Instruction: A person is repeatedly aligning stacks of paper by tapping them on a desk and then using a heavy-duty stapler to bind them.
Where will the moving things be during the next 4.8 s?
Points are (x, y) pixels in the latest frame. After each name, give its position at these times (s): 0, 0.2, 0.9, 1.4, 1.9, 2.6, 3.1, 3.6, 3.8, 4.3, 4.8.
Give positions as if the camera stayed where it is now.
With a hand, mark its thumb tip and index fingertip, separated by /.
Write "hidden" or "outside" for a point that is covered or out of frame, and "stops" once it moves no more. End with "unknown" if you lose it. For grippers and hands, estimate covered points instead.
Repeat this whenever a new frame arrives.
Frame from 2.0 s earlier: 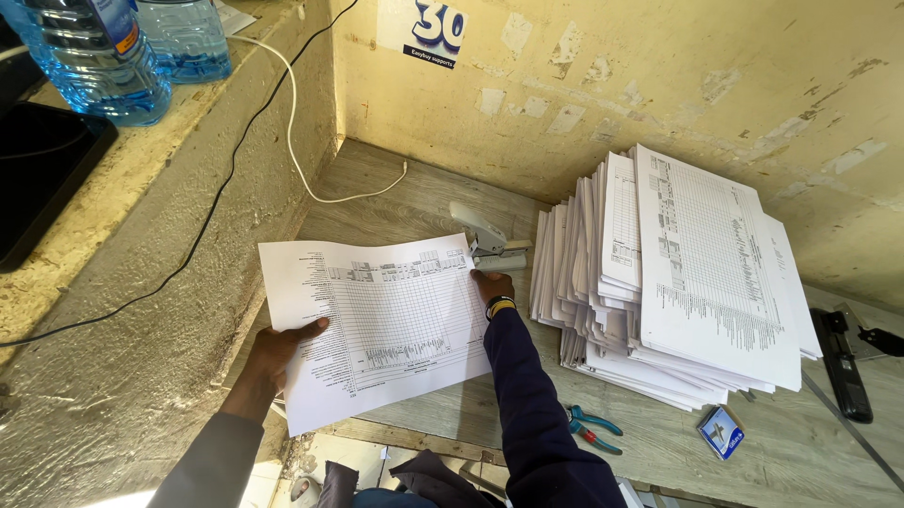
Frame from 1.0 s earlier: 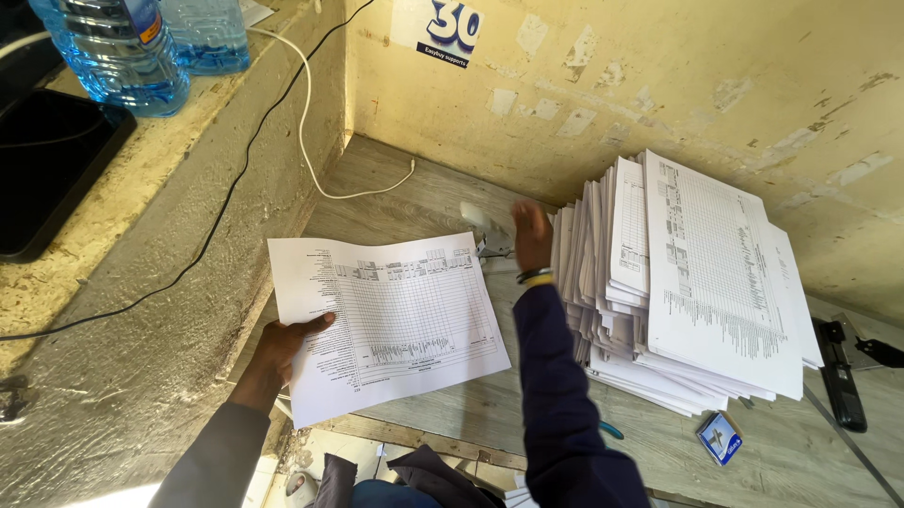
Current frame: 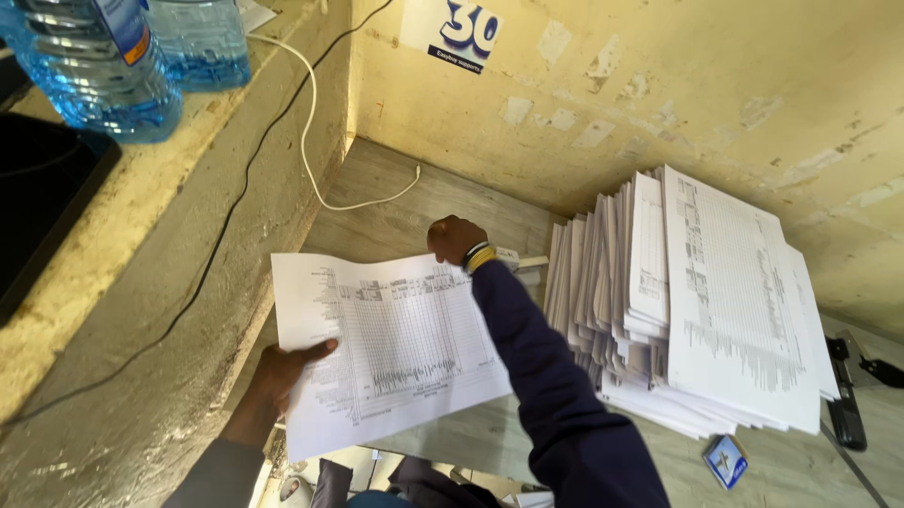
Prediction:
sheaf of printed forms: (391, 350) (388, 357) (364, 391) (365, 396) (360, 403) (362, 417) (360, 418) (368, 425) (372, 448) (372, 454) (447, 354)
beige heavy-duty stapler: (506, 258) (498, 275) (452, 237) (461, 237) (499, 230) (497, 261) (505, 284) stops
left hand: (340, 349)/(321, 356) (341, 350)/(321, 358) (320, 436)/(308, 442) (322, 450)/(299, 474) (321, 460)/(299, 487) (307, 470)/(294, 478) (302, 482)/(284, 500) (301, 488)/(281, 501) (295, 496)/(274, 487) (294, 457)/(274, 458) (346, 364)/(279, 343)
right hand: (427, 244)/(430, 259) (416, 251)/(421, 259) (451, 260)/(446, 271) (480, 244)/(444, 250) (512, 292)/(473, 272) (515, 242)/(497, 243) (494, 339)/(482, 378) (450, 475)/(445, 459) outside/(455, 494) (493, 442)/(483, 423) (581, 425)/(581, 421)

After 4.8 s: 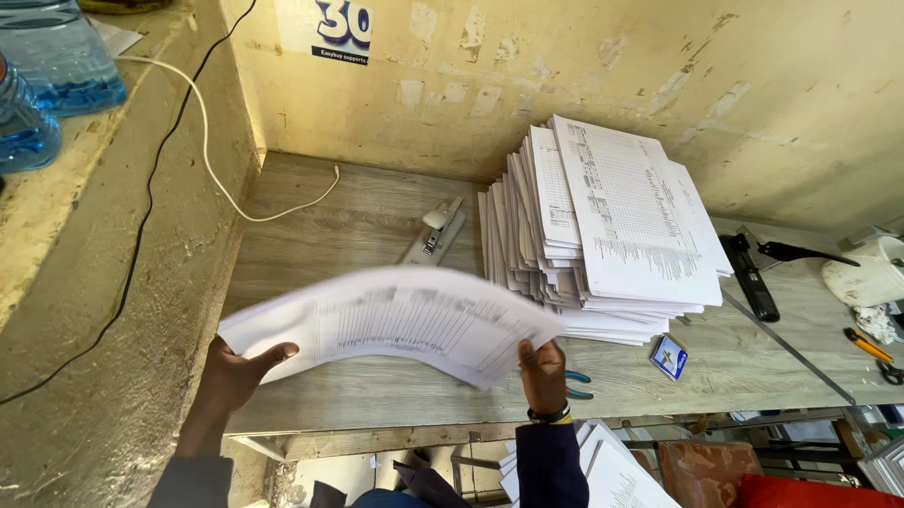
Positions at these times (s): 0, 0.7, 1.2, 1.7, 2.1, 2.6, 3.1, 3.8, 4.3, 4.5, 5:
sheaf of printed forms: (393, 322) (390, 347) (396, 327) (399, 328) (407, 339) (378, 366) (354, 362) (365, 357) (343, 380) (332, 404) (329, 412)
beige heavy-duty stapler: (435, 233) (435, 233) (435, 233) (435, 233) (435, 233) (435, 233) (435, 233) (448, 221) (436, 247) (427, 264) (429, 264)
left hand: (298, 354)/(229, 353) (283, 353)/(298, 331) (301, 342)/(276, 326) (299, 347)/(288, 339) (315, 365)/(306, 362) (297, 396)/(268, 395) (311, 410)/(293, 440) (338, 404)/(326, 421) (295, 431)/(272, 476) (275, 458)/(255, 492) (275, 457)/(264, 478)
right hand: (526, 350)/(528, 350) (515, 358)/(527, 384) (514, 359)/(516, 345) (517, 361)/(515, 351) (504, 372)/(505, 356) (494, 358)/(488, 351) (421, 282)/(421, 292) (442, 238)/(455, 226) (419, 263)/(408, 258) (414, 286)/(406, 267) (443, 323)/(437, 329)

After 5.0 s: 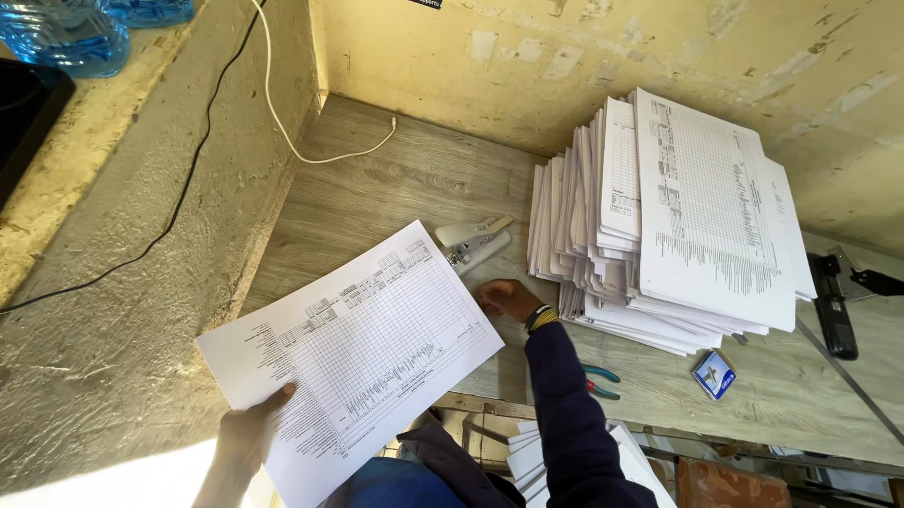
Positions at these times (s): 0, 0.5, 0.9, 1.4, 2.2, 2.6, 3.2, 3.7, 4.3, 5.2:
sheaf of printed forms: (353, 360) (358, 355) (374, 363) (382, 367) (356, 334) (359, 337) (378, 355) (373, 357) (397, 354) (402, 345)
beige heavy-duty stapler: (475, 243) (475, 243) (475, 243) (475, 243) (475, 243) (448, 213) (454, 216) (467, 214) stops
left hand: (298, 391)/(286, 407) (298, 394)/(286, 399) (313, 400)/(306, 406) (329, 407)/(316, 418) (295, 343)/(271, 360) (303, 353)/(281, 366) (325, 384)/(321, 396) (326, 385)/(321, 397) (375, 392)/(337, 435) (375, 379)/(360, 401)
right hand: (478, 295)/(471, 300) (457, 279)/(484, 302) (469, 288)/(494, 312) (471, 280)/(466, 282) (439, 257)/(444, 275) (436, 215)/(438, 176) (455, 232)/(460, 205) (450, 251)/(455, 270) (453, 239)/(469, 264) (458, 242)/(471, 250)

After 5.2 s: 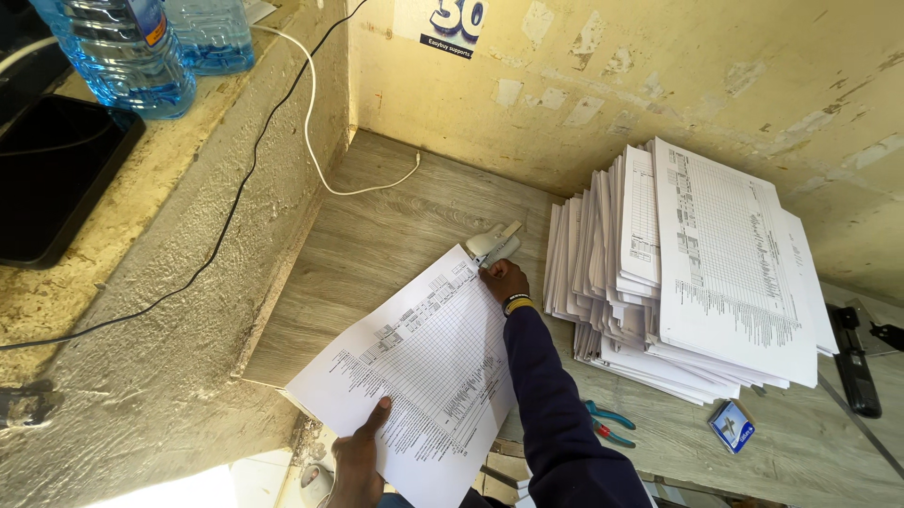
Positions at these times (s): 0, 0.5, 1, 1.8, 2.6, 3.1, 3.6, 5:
sheaf of printed forms: (417, 374) (418, 372) (422, 368) (417, 377) (407, 379) (409, 382) (391, 380) (373, 405)
beige heavy-duty stapler: (494, 244) (494, 244) (475, 250) (479, 240) (475, 254) (487, 252) (504, 220) (497, 250)
left hand: (390, 407)/(373, 429) (390, 402)/(375, 428) (389, 404)/(378, 425) (389, 406)/(386, 418) (383, 396)/(374, 418) (373, 412)/(362, 422) (347, 417)/(333, 426) (309, 447)/(298, 454)
right hand: (476, 273)/(488, 282) (500, 264)/(502, 269) (455, 247)/(440, 256) (441, 266)/(424, 279) (414, 271)/(415, 276) (506, 239)/(468, 261) (525, 244)/(490, 240) (510, 351)/(486, 381)

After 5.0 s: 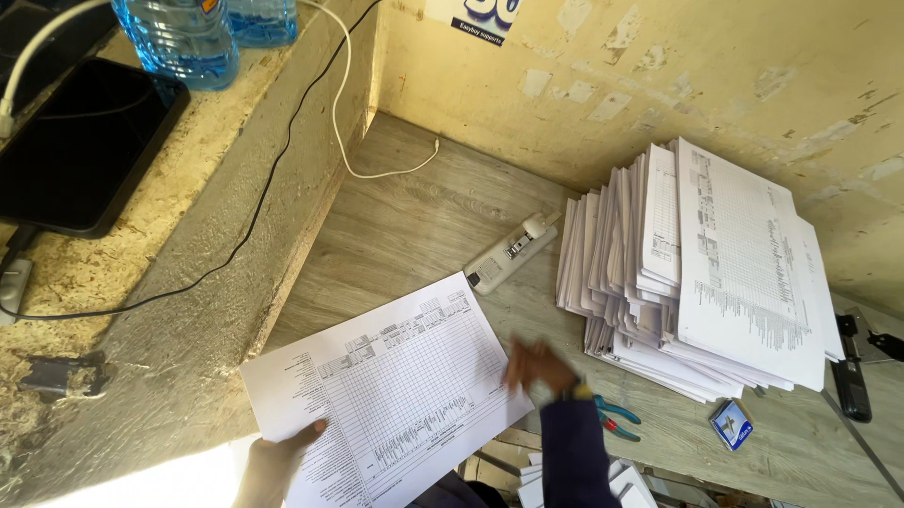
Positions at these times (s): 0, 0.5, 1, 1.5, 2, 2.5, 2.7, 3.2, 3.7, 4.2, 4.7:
sheaf of printed forms: (388, 392) (395, 384) (451, 354) (458, 350) (457, 354) (458, 362) (449, 360) (437, 356) (421, 334) stops
beige heavy-duty stapler: (511, 253) (511, 253) (511, 253) (511, 253) (511, 253) (557, 237) (545, 224) (554, 230) (604, 197) (527, 303) (516, 336)
left hand: (327, 431)/(314, 437) (325, 427)/(308, 436) (414, 382)/(397, 382) (427, 384)/(414, 383) (436, 386)/(425, 385) (437, 384)/(428, 390) (435, 381)/(426, 389) (411, 372)/(391, 383) (376, 347)/(354, 354) (392, 328)/(356, 283) (512, 277)/(514, 304)
right hand: (527, 345)/(501, 373) (488, 432)/(482, 442) (546, 369)/(538, 365) (549, 368)/(543, 370) (581, 252)/(556, 244) (486, 246)/(475, 261) (489, 252)/(476, 262) (493, 236)/(490, 248) (707, 118)/(677, 144) (549, 240)/(538, 230) (521, 267)/(519, 247)

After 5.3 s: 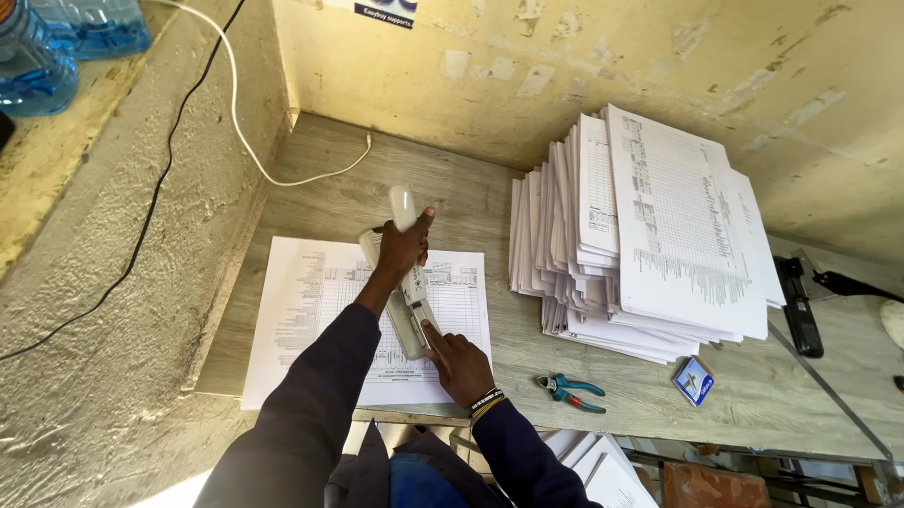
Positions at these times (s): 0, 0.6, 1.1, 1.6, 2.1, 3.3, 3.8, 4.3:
metal staple pusher rod: hidden hidden (453, 384) (456, 390) (462, 393) (499, 322) stops
small strip of staples: (709, 345) (709, 345) (709, 345) (709, 345) (709, 345) hidden hidden (585, 409)
right hand: (429, 359)/(423, 330) (431, 359)/(424, 335) (461, 417)/(459, 391) (459, 424)/(465, 402) (473, 430)/(476, 409) (720, 343)/(737, 338) (734, 346)/(743, 358) (596, 410)/(590, 406)

